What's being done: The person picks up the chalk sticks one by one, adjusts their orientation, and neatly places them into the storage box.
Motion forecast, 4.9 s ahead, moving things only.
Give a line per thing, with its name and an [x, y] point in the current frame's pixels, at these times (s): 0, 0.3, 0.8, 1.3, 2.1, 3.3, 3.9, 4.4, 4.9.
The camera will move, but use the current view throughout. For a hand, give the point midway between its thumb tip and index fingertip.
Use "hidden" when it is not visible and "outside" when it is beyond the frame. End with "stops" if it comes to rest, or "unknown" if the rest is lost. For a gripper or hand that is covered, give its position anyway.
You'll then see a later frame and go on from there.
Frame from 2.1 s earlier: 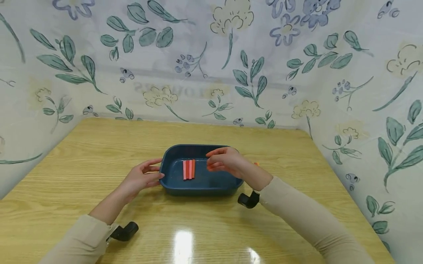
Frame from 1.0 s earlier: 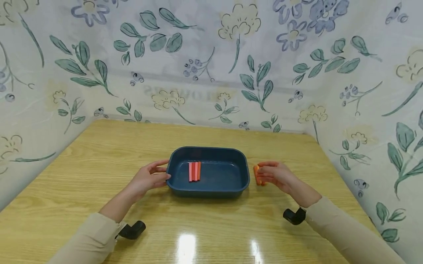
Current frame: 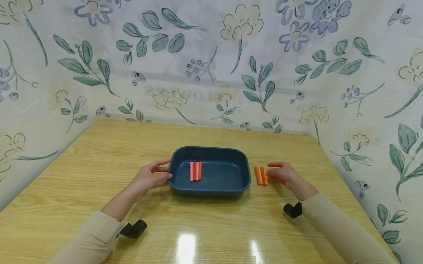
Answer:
yellow chalk stick: [266, 176] [266, 176] [267, 175] [261, 167] [241, 153] [211, 154] [205, 165] [203, 169] [203, 170]
right hand: [256, 168] [255, 172] [254, 170] [250, 160] [231, 149] [200, 153] [195, 164] [195, 165] [194, 154]

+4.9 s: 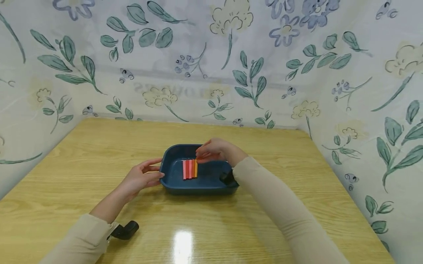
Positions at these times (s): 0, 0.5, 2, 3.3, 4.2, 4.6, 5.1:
red chalk stick: [255, 172] [255, 172] [255, 172] [258, 169] [242, 155] [230, 152] [215, 151]
right hand: [186, 152] [191, 157] [246, 169] [247, 162] [230, 150] [220, 147] [204, 148]

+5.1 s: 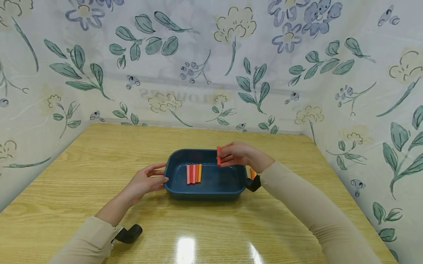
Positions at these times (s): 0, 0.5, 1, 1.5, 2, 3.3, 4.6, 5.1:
red chalk stick: [219, 155] [207, 161] [203, 170] [202, 174] stops
right hand: [207, 152] [195, 160] [193, 169] [195, 165] [204, 152] [246, 167] [244, 173] [246, 171]

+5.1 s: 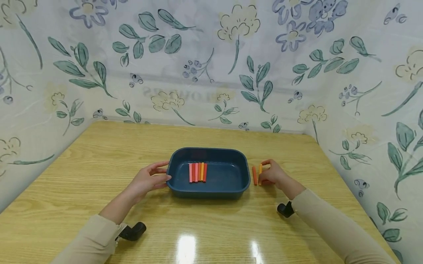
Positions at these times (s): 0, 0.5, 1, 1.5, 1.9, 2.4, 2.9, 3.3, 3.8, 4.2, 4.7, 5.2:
yellow-orange chalk stick: [260, 174] [260, 162] [254, 153] [233, 151] [217, 154] [210, 165] [209, 171] stops
right hand: [248, 170] [249, 159] [244, 149] [222, 149] [205, 156] [198, 168] [199, 171] [199, 168] [204, 160] [216, 161] [233, 162] [243, 163]

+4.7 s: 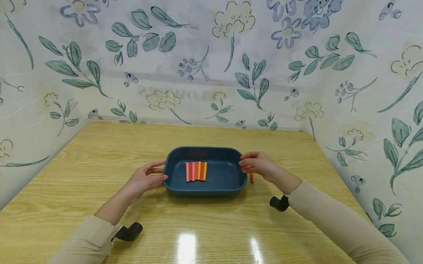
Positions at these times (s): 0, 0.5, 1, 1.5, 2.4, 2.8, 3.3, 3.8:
orange chalk stick: [252, 177] [252, 177] [252, 177] [252, 173] [249, 156] [236, 152] [216, 152] [208, 162]
right hand: [229, 160] [240, 161] [241, 169] [241, 171] [238, 152] [225, 148] [206, 150] [198, 164]

